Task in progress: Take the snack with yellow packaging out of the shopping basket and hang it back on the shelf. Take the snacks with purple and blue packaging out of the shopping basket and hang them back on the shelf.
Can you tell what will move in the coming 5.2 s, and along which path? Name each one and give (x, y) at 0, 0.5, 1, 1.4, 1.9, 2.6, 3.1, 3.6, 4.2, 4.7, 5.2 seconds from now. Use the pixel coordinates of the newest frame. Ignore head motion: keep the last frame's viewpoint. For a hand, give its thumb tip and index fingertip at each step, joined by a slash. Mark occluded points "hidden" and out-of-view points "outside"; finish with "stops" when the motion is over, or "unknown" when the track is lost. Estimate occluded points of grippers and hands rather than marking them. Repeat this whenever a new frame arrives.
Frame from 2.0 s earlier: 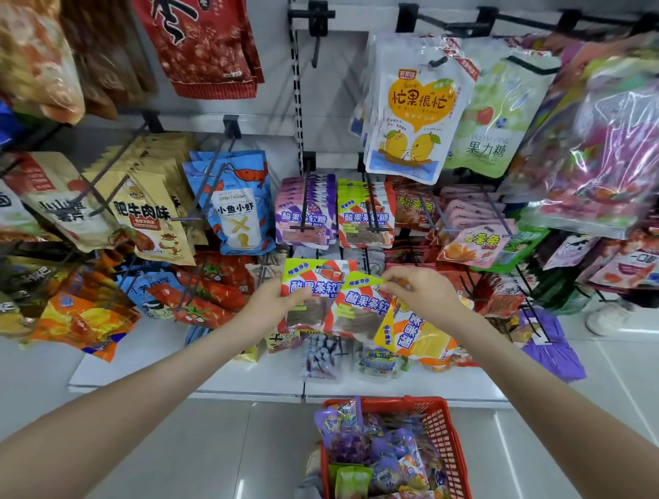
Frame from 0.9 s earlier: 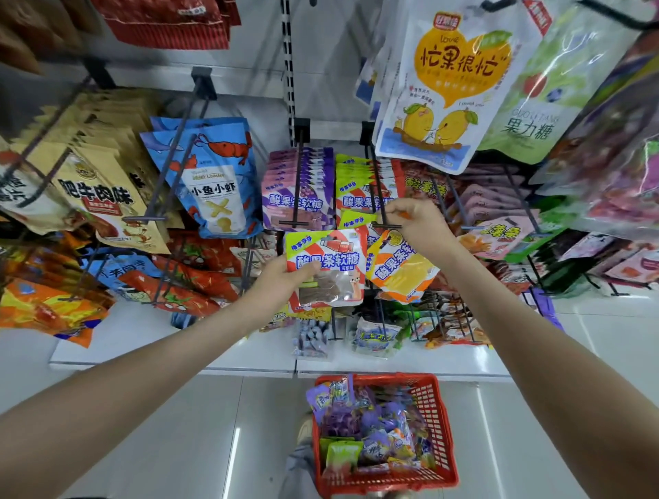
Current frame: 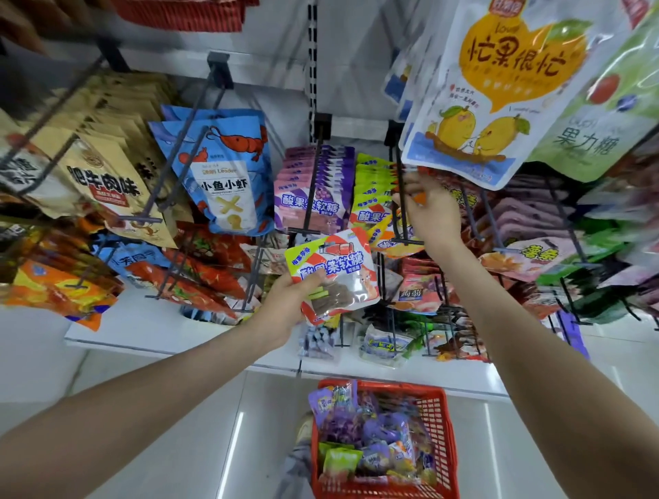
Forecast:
red and green gummy packet: (333, 276) (368, 287) (395, 279) (389, 264) (383, 260) (390, 213) (393, 221) stops
yellow gummy packet: (396, 239) (432, 351) (445, 330) (433, 314) (424, 305) (412, 270) (362, 303) (309, 262) (314, 253) (318, 215) (310, 211)
left hand: (325, 271)/(327, 272) (362, 287)/(363, 281) (390, 258)/(392, 259) (380, 239)/(386, 240) (373, 233)/(378, 236) (375, 240)/(388, 203) (359, 290)/(350, 276) (290, 238)/(294, 242) (294, 221)/(299, 228) (291, 227)/(281, 233) (328, 397)/(324, 391)
right hand: (404, 195)/(403, 181) (405, 275)/(398, 290) (420, 254)/(421, 267) (417, 239)/(430, 258) (412, 237)/(426, 252) (415, 193)/(428, 195) (409, 243)/(400, 250) (307, 237)/(312, 242) (319, 228)/(313, 227) (324, 198)/(336, 196) (378, 406)/(375, 386)

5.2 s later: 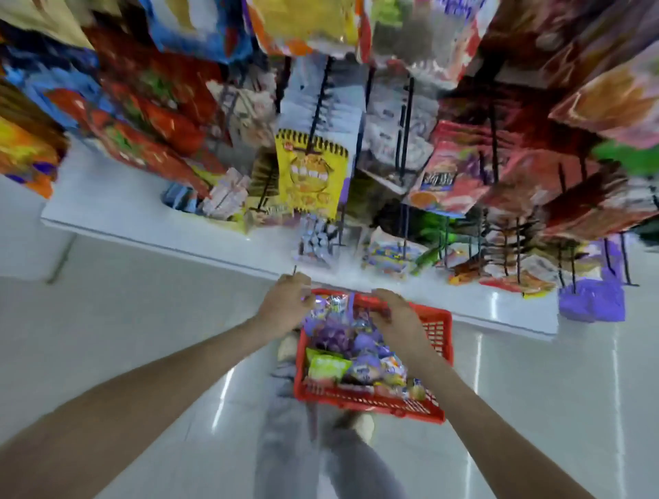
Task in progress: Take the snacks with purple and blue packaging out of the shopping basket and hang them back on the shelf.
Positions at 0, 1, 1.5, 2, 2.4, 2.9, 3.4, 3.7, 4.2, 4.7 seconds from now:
red and green gummy packet: hidden hidden hidden hidden hidden (353, 377) (351, 365) (362, 355) (375, 320) (423, 343)
yellow gummy packet: hidden (386, 369) (386, 369) (395, 372) (402, 375) (410, 378) (420, 379) (405, 386) (429, 387) (533, 361)
dark purple plum packet: (333, 335) (358, 322) (340, 334) (338, 341) (328, 361) stops
lavender Cinian candy bag: hidden (360, 366) (360, 366) (363, 367) (390, 373) (394, 368) stops
left hand: (313, 295)/(310, 289) (329, 328)/(332, 315) (343, 332)/(336, 328) (326, 344)/(327, 321) (352, 397)/(351, 379) (337, 371)/(342, 369) (351, 349)/(347, 352) (360, 339)/(357, 341) (378, 300)/(374, 303) (490, 286)/(570, 278)
right hand: (374, 313)/(373, 291) (380, 320)/(380, 317) (381, 344)/(388, 332) (376, 368)/(379, 370) (403, 378)/(400, 369) (415, 375)/(415, 375) (439, 367)/(437, 369) (413, 357)/(414, 369) (423, 289)/(424, 287) outside/(600, 127)

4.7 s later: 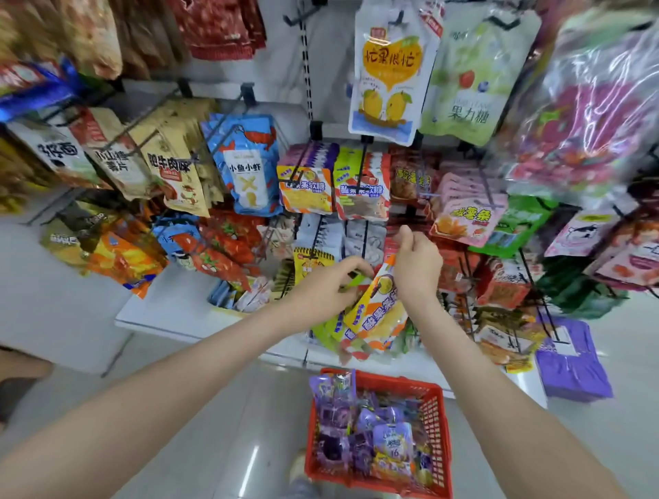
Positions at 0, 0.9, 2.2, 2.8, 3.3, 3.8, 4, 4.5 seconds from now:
red and green gummy packet: (345, 314) (372, 423) (337, 246) (340, 216) (300, 259) (281, 242) (278, 234) (298, 240)
yellow gummy packet: (377, 312) (392, 447) (353, 256) (333, 246) (348, 242) (295, 205) (299, 207) (304, 207)
left hand: (358, 286)/(373, 279) (373, 417)/(370, 408) (345, 233)/(335, 234) (316, 208)/(302, 213) (286, 225)/(279, 232) (260, 211)/(256, 215) (260, 199)/(258, 202) (277, 205)/(278, 211)
right hand: (409, 226)/(399, 240) (389, 395)/(389, 405) (350, 229)/(373, 203) (333, 212)/(333, 216) (345, 218)/(343, 220) (299, 192)/(293, 185) (307, 197)/(298, 188) (309, 182)/(304, 178)

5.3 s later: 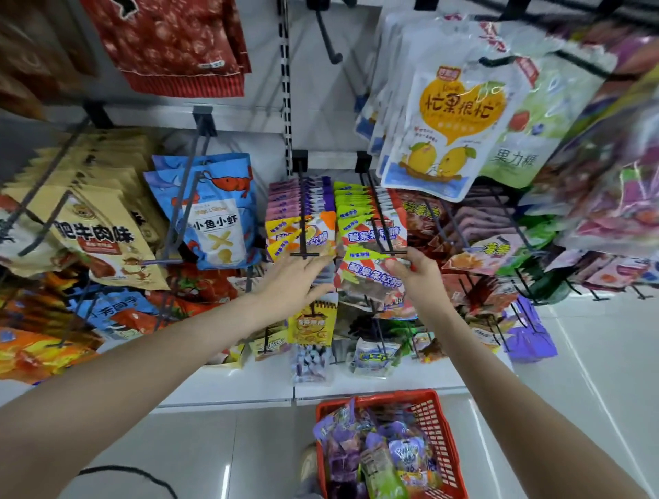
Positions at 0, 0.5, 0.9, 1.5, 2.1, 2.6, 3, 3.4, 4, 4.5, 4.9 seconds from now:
red and green gummy packet: (371, 276) (372, 269) (365, 242) (366, 240) hidden hidden hidden hidden hidden hidden hidden
dark purple plum packet: (344, 463) (344, 463) (344, 463) (344, 463) (344, 463) (344, 463) (344, 470) (348, 478) (343, 472) hidden hidden
lavender Cinian candy bag: (336, 425) (336, 425) (336, 425) (336, 425) (336, 425) (336, 425) (336, 425) (336, 425) (339, 421) (351, 437) (351, 437)
green SIFOR candy pouch: (381, 471) (381, 471) (381, 471) (381, 471) (373, 468) (376, 473) (387, 451) (384, 436) stops
yellow gummy packet: (417, 480) (417, 480) (417, 480) (417, 480) (417, 480) (417, 480) (417, 480) (417, 480) (417, 480) (401, 456) (406, 454)
left hand: (333, 280)/(331, 252) (307, 277)/(327, 240) (308, 280)/(326, 243) (321, 431)/(324, 412) outside/(365, 472) (366, 463)/(361, 460) (339, 465)/(337, 439) (346, 462)/(344, 464) (326, 438)/(322, 437) (377, 466)/(374, 453) (399, 457)/(398, 450)
right hand: (386, 261)/(384, 256) (398, 249)/(390, 249) (381, 217)/(381, 213) (388, 410)/(384, 396) (384, 484)/(386, 461) (383, 460)/(385, 467) (391, 472)/(403, 443) (381, 493)/(372, 468) (397, 481)/(398, 444) (407, 478)/(415, 448) (407, 490)/(407, 458)

